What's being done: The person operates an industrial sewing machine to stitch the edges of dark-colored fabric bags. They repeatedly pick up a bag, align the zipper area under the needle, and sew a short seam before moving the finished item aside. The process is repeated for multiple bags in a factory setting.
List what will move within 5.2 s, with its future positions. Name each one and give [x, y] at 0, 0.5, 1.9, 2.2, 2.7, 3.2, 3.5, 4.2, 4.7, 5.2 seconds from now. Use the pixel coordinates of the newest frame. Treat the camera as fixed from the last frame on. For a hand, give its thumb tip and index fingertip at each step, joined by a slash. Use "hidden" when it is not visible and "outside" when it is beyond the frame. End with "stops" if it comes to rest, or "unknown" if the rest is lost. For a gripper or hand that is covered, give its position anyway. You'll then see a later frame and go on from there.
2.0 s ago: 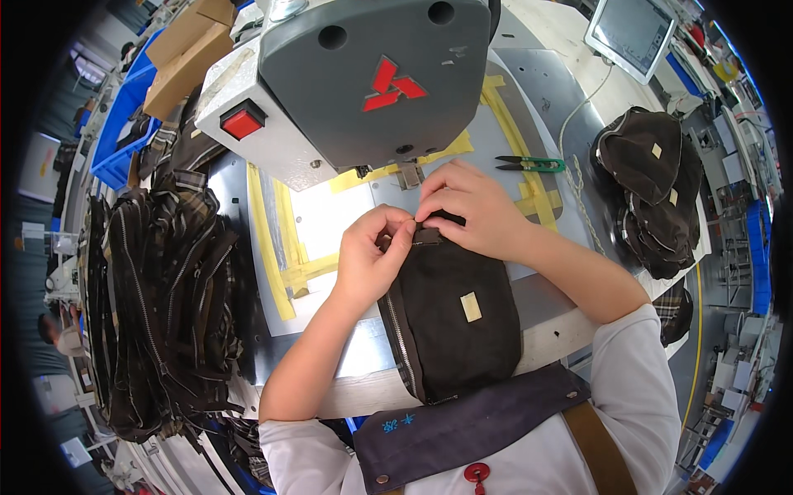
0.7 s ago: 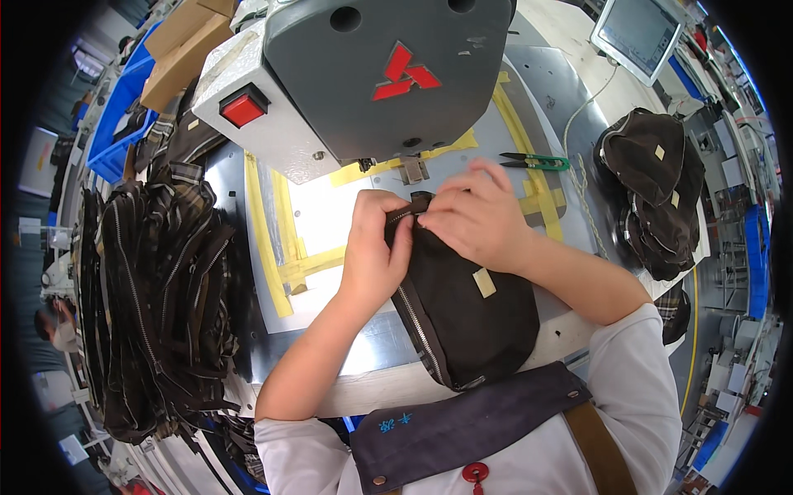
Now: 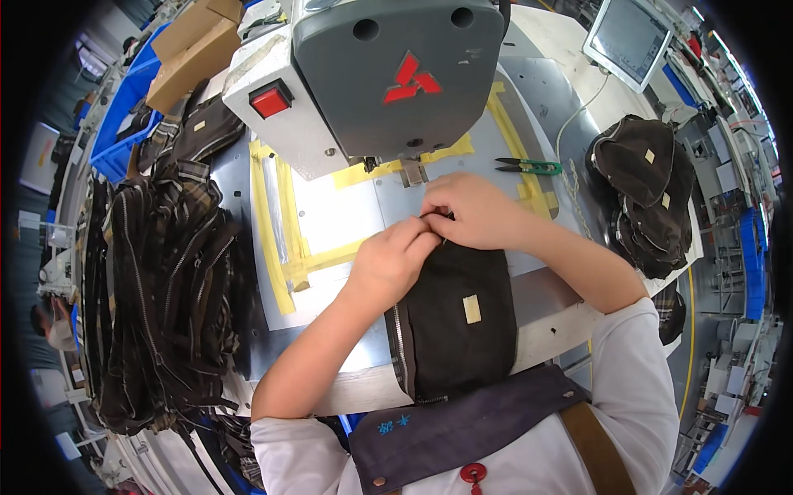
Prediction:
dark zippered fabric bag: [454, 316] [451, 306] [451, 308] [449, 309] [453, 306] [453, 303] [451, 303] [450, 281] [457, 268] [456, 271]
left hand: [423, 244]/[430, 238] [405, 242]/[407, 234] [416, 232]/[408, 227] [411, 235]/[411, 227] [423, 236]/[413, 231] [422, 236]/[410, 231] [420, 230]/[411, 231] [400, 188]/[395, 190] [397, 177]/[397, 172] [394, 197]/[410, 181]
right hand: [432, 224]/[432, 219] [439, 233]/[438, 225] [435, 231]/[439, 217] [434, 240]/[435, 231] [431, 230]/[436, 220] [428, 221]/[433, 215] [430, 221]/[430, 214] [428, 182]/[434, 176] [426, 169]/[431, 164] [423, 172]/[422, 162]

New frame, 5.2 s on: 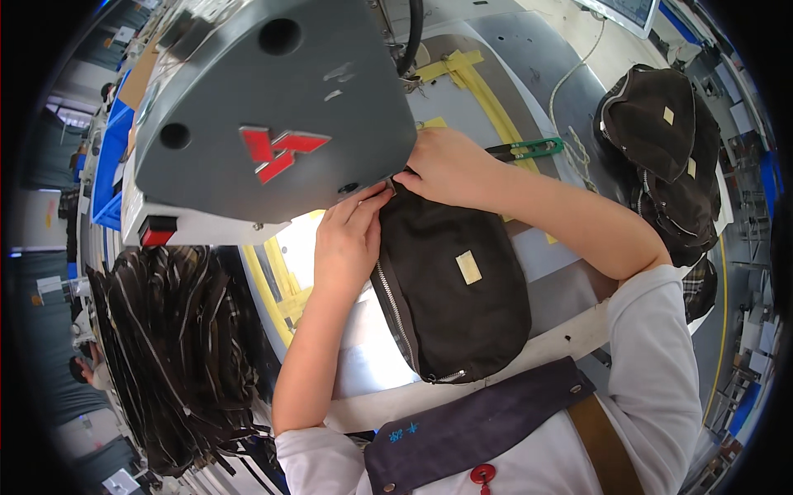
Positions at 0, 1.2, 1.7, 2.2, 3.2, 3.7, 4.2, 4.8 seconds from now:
left hand: [373, 213]/[386, 193] [402, 221]/[398, 192] [406, 227]/[398, 193] [392, 229]/[388, 197] [397, 228]/[388, 196] [394, 221]/[384, 190] [391, 217]/[383, 188] [396, 232]/[387, 199]
right hand: [400, 177]/[399, 165] [397, 175]/[403, 158] [420, 180]/[413, 173] [427, 196]/[421, 186] [426, 190]/[419, 179] [424, 182]/[419, 174] [423, 178]/[413, 167] [427, 196]/[412, 178]

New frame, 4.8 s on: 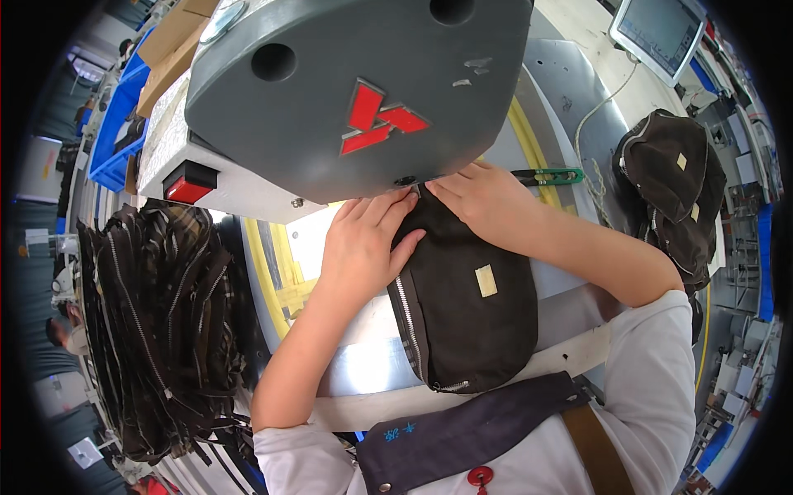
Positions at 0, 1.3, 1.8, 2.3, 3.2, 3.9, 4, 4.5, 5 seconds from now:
dark zippered fabric bag: [466, 292] [466, 281] [470, 276] [465, 335] [459, 353] [461, 356] [462, 352] [478, 352] [472, 347]
green thread snips: [550, 177] [550, 177] [550, 177] [550, 177] [447, 238] [447, 246] [456, 234] [492, 210] [492, 210]
left hand: [416, 233]/[413, 199] [414, 220]/[407, 189] [424, 221]/[420, 187] [422, 279]/[421, 259] [429, 311]/[438, 297] [434, 314]/[440, 300] [438, 305]/[442, 293] [428, 291]/[430, 290] [409, 281]/[413, 261]
right hand: [452, 203]/[440, 182] [452, 188]/[441, 173] [462, 190]/[442, 171] [489, 269]/[481, 258] [462, 244]/[472, 232] [459, 259]/[470, 241] [460, 250]/[465, 227] [474, 305]/[462, 305] [512, 312]/[507, 285]

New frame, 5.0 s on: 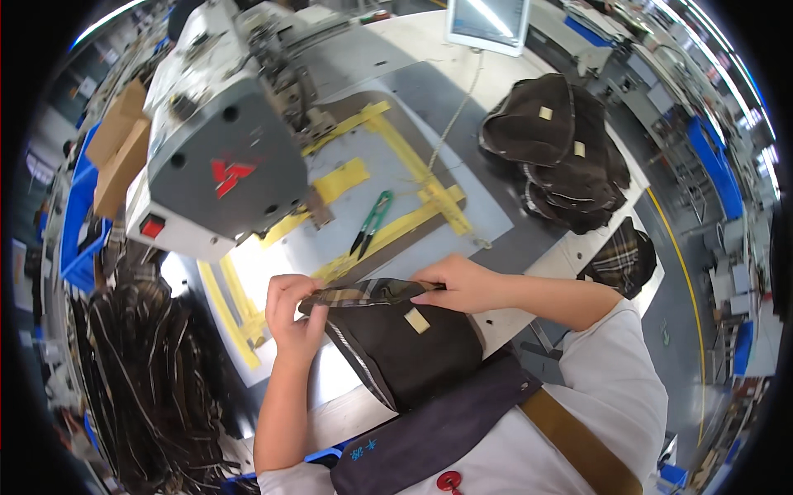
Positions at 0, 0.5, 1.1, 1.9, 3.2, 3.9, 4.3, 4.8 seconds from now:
dark zippered fabric bag: [403, 344] [548, 135] [549, 143] stops
green thread snips: [372, 223] [372, 223] [383, 216] [451, 173] stops
dark zippered bag with plaid lining: hidden hidden [115, 371] hidden [400, 315] [355, 329] [355, 332] [358, 335]
left hand: [321, 297]/[314, 278] [337, 285]/[333, 264] [93, 359]/[82, 348] unknown
right hand: [417, 299]/[406, 279] [573, 112]/[580, 96] [409, 207]/[392, 203] [373, 263]/[338, 229] [342, 254]/[343, 249] [336, 236]/[335, 236] [340, 260]/[334, 254] [349, 271]/[346, 264]

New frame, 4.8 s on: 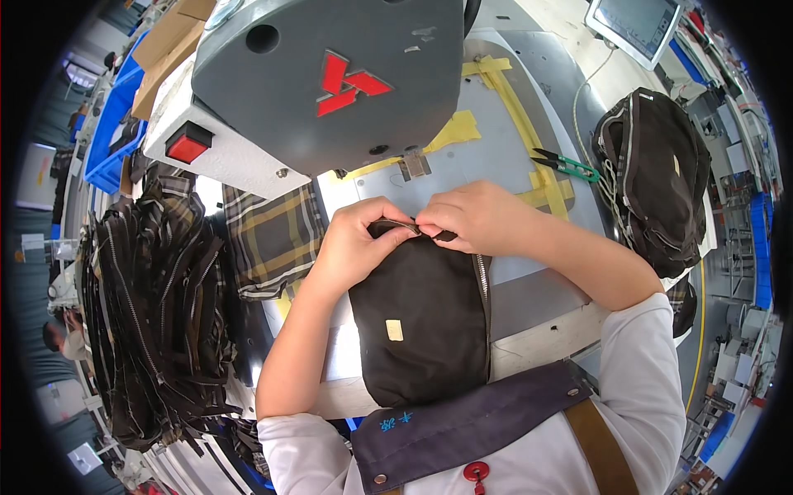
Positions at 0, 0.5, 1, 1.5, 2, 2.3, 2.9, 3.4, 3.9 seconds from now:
left hand: [405, 232]/[404, 224] [408, 223]/[408, 219] [400, 228]/[406, 216] [405, 220]/[403, 209] [403, 221]/[401, 207] [407, 224]/[408, 214] [412, 223]/[408, 214] [408, 219]/[401, 208] [411, 229]/[410, 219]
right hand: [431, 237]/[430, 228] [423, 217]/[423, 212] [420, 208]/[423, 203] [424, 206]/[425, 208] [427, 219]/[423, 210] [422, 214]/[428, 209] [423, 213]/[432, 213] [431, 203]/[428, 197] [425, 212]/[427, 209]

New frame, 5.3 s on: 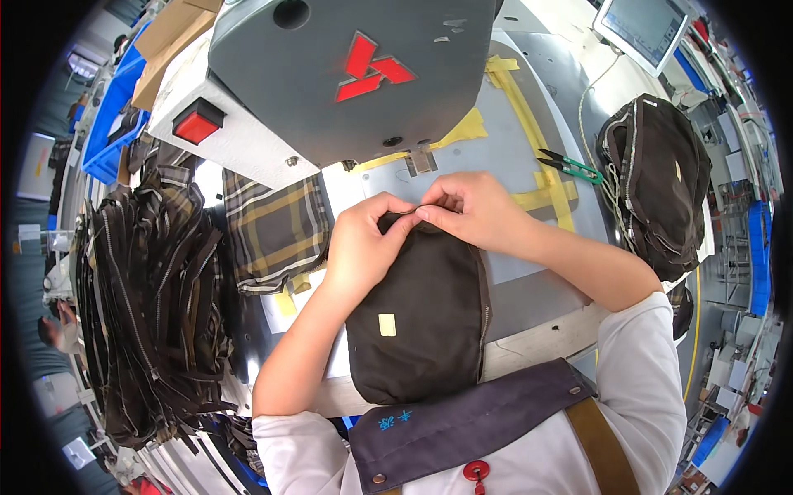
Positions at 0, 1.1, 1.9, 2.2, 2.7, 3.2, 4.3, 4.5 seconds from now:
dark zippered bag with plaid lining: [416, 309] [424, 306] [438, 291] [443, 281] [444, 263] stops
left hand: [415, 218]/[408, 209] [410, 211]/[406, 206] [406, 190]/[400, 189] [406, 185]/[398, 183] [403, 163]/[393, 153] [402, 163]/[393, 153] [409, 207]/[414, 176] [408, 209]/[413, 178]
right hand: [425, 213]/[426, 210] [426, 208]/[429, 206] [440, 187]/[446, 182] [438, 172]/[444, 166] [438, 153]/[432, 146] [442, 176]/[425, 166] [441, 159]/[441, 153] [443, 160]/[441, 152]

